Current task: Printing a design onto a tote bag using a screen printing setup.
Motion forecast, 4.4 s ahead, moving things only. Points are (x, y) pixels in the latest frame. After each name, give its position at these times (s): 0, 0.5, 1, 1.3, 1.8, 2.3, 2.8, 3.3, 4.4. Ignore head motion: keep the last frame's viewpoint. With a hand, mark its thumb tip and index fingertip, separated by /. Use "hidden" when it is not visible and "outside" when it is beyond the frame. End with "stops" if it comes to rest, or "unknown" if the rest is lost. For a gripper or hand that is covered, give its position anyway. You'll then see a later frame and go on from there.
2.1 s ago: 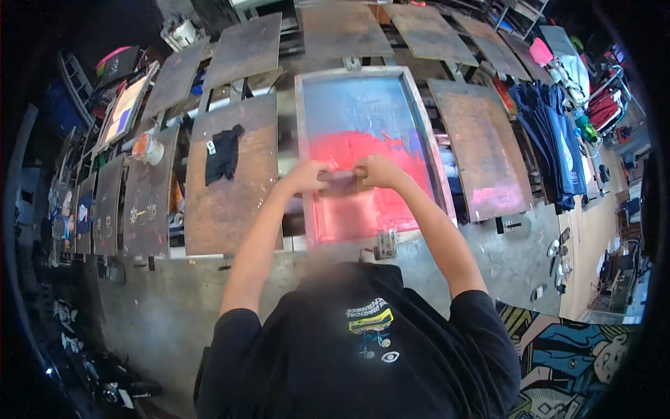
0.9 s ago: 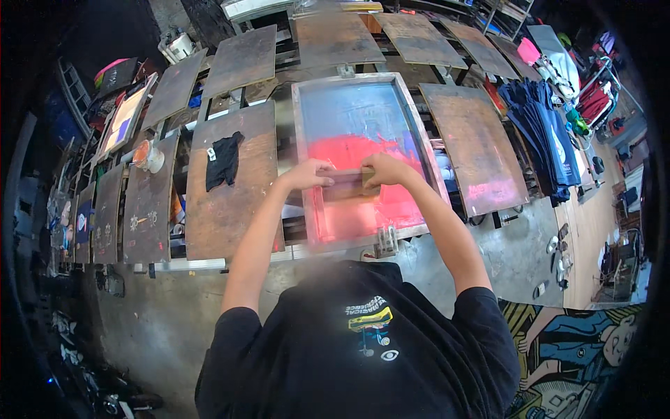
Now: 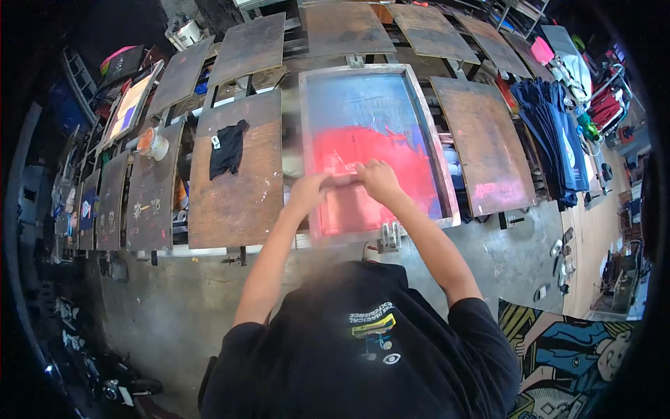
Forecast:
wooden squeegee: (343, 183) (352, 222) (348, 216) (350, 216) (344, 207) (343, 175) (350, 224) (382, 179) (360, 184)
left hand: (329, 194)/(331, 181) (335, 231)/(337, 215) (332, 221)/(330, 206) (333, 225)/(333, 211) (338, 215)/(332, 200) (336, 180)/(332, 165) (338, 233)/(335, 219) (372, 177)/(380, 167) (349, 178)/(358, 172)
right hand: (365, 182)/(363, 176) (370, 214)/(370, 207) (370, 207)/(368, 201) (372, 213)/(369, 208) (360, 211)/(361, 200) (357, 180)/(359, 167) (366, 222)/(365, 217) (391, 194)/(397, 183) (367, 198)/(375, 187)

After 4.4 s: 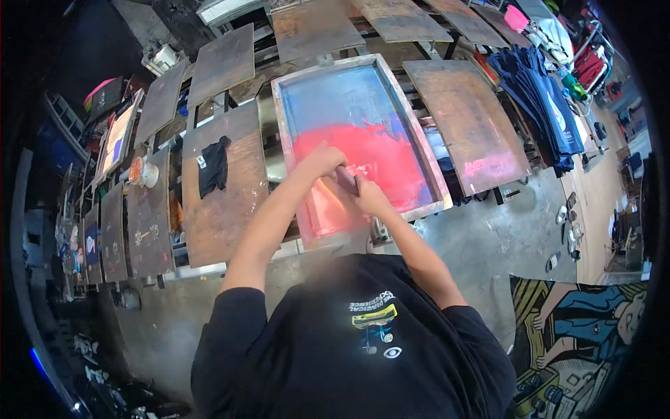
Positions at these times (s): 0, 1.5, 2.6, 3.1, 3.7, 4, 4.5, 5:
wooden squeegee: (343, 182) (325, 175) (379, 182) (342, 166) (314, 183) (317, 174) (340, 169) (319, 185)
left hand: (331, 178)/(339, 170) (318, 177)/(313, 161) (380, 166)/(383, 168) (334, 167)/(340, 151) (309, 186)/(296, 176) (312, 175)/(301, 165) (336, 166)/(333, 151) (313, 192)/(301, 182)
right hand: (352, 195)/(358, 183) (341, 178)/(334, 161) (373, 195)/(389, 193) (353, 175)/(362, 164) (332, 182)/(319, 168) (336, 171)/(329, 160) (359, 172)/(358, 157) (334, 187)/(319, 172)

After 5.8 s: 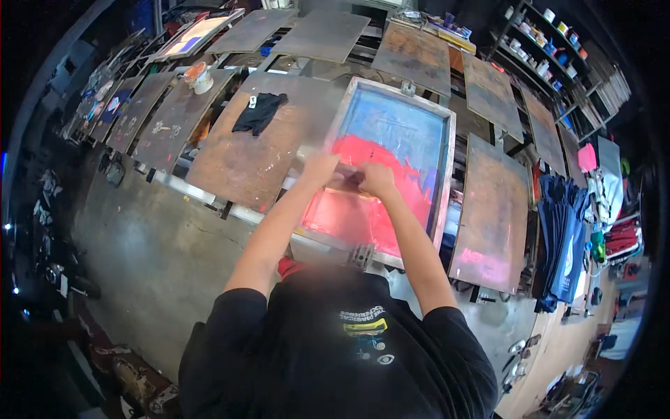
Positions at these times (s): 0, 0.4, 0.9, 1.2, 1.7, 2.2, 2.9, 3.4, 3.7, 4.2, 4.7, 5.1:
wooden squeegee: (345, 179) (330, 184) (337, 212) (347, 217) (350, 216) (341, 208) (339, 208) (345, 198) (336, 216) (342, 203) (346, 195) (345, 191)
left hand: (340, 176)/(335, 163) (323, 190)/(315, 176) (332, 223)/(320, 219) (337, 228)/(328, 223) (351, 233)/(347, 230) (334, 219)/(330, 212) (326, 209)/(325, 198) (335, 204)/(337, 186) (324, 218)/(331, 200) (330, 208)/(333, 188) (334, 200)/(338, 182) (334, 196)/(335, 178)
right hand: (363, 184)/(363, 173) (345, 185)/(341, 174) (346, 202)/(338, 197) (355, 204)/(348, 200) (364, 212)/(362, 211) (351, 200)/(347, 197) (356, 217)/(358, 206) (354, 209)/(363, 198) (346, 224)/(353, 210) (352, 214)/(358, 198) (356, 206)/(361, 191) (358, 204)/(361, 189)

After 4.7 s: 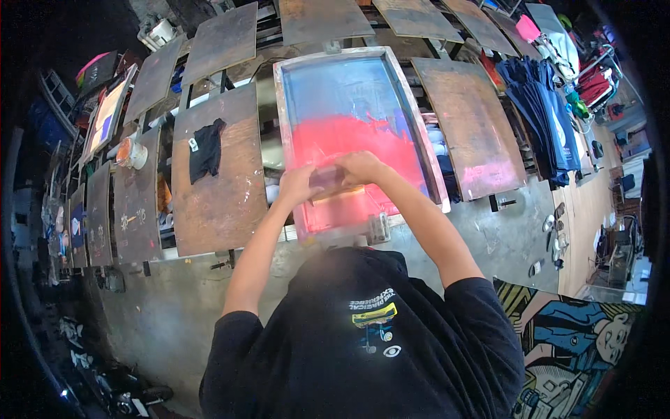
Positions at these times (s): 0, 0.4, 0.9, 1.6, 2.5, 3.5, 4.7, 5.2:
wooden squeegee: (330, 181) (326, 179) (338, 219) (334, 225) (339, 218) (338, 214) (320, 197) (334, 197)
left hand: (322, 192)/(315, 173) (319, 190)/(310, 173) (323, 229)/(318, 219) (321, 230)/(320, 217) (330, 225)/(327, 212) (327, 224)/(324, 212) (307, 205)/(307, 195) (321, 210)/(319, 201)
right hand: (345, 186)/(341, 170) (345, 183)/(340, 168) (356, 215)/(352, 210) (352, 216)/(349, 214) (355, 211)/(354, 209) (356, 203)/(354, 201) (337, 189)/(336, 185) (353, 191)/(353, 188)

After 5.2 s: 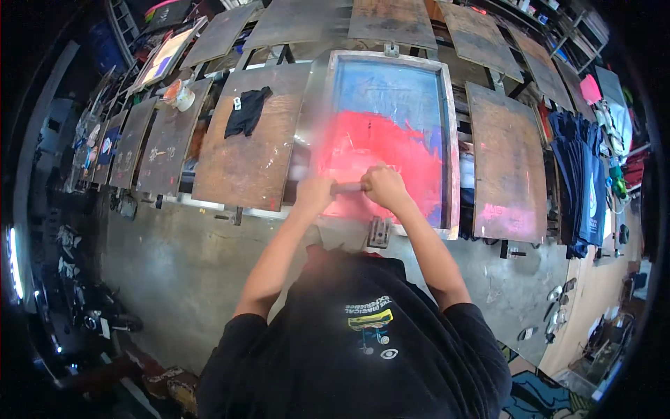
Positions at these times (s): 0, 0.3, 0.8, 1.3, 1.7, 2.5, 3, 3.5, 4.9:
wooden squeegee: (349, 190) (345, 199) (346, 173) (340, 210) (342, 189) (343, 165) (338, 208) (339, 191) (362, 160)
left hand: (333, 197)/(334, 188) (326, 198)/(329, 191) (329, 176)/(333, 165) (324, 215)/(326, 203) (324, 195)/(328, 181) (331, 171)/(328, 155) (324, 212)/(324, 196) (325, 195)/(326, 182) (306, 156)/(305, 143)
right hand: (369, 189)/(369, 187) (364, 198)/(362, 194) (366, 177)/(366, 175) (361, 208)/(363, 206) (362, 195)/(360, 190) (364, 174)/(365, 162) (362, 210)/(361, 205) (363, 194)/(362, 188) (376, 180)/(377, 181)

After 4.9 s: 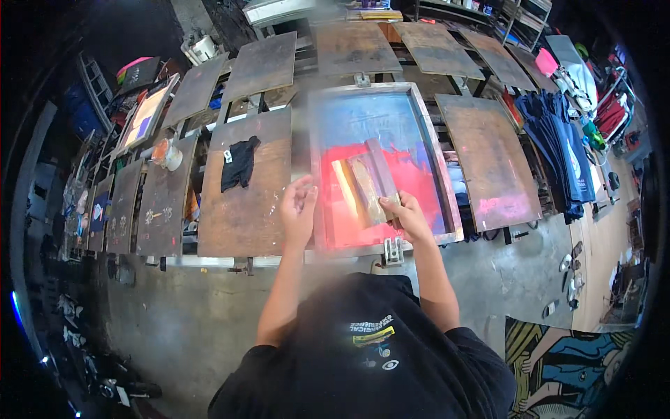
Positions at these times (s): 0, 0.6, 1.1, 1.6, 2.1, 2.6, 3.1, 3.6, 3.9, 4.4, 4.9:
wooden squeegee: (365, 185) (368, 194) (365, 194) (364, 191) (365, 192) (362, 191) (361, 194) (379, 196) (365, 192) (351, 204) (349, 214)
left hand: (315, 191)/(311, 179) (321, 192)/(311, 172) (332, 196)/(321, 172) (324, 186)/(315, 167) (301, 182)/(292, 169) (300, 229)/(272, 208) (294, 232)/(274, 212) (288, 236)/(272, 213) (291, 210)/(271, 197) (329, 201)/(327, 199) (346, 220)/(333, 209)
right hand: (382, 200)/(383, 202) (390, 213)/(389, 202) (386, 213)/(385, 199) (383, 211)/(382, 198) (386, 210)/(383, 197) (381, 206)/(380, 200) (379, 210)/(377, 201) (394, 210)/(393, 205) (383, 206)/(382, 199) (377, 211)/(379, 202) (371, 220)/(368, 212)

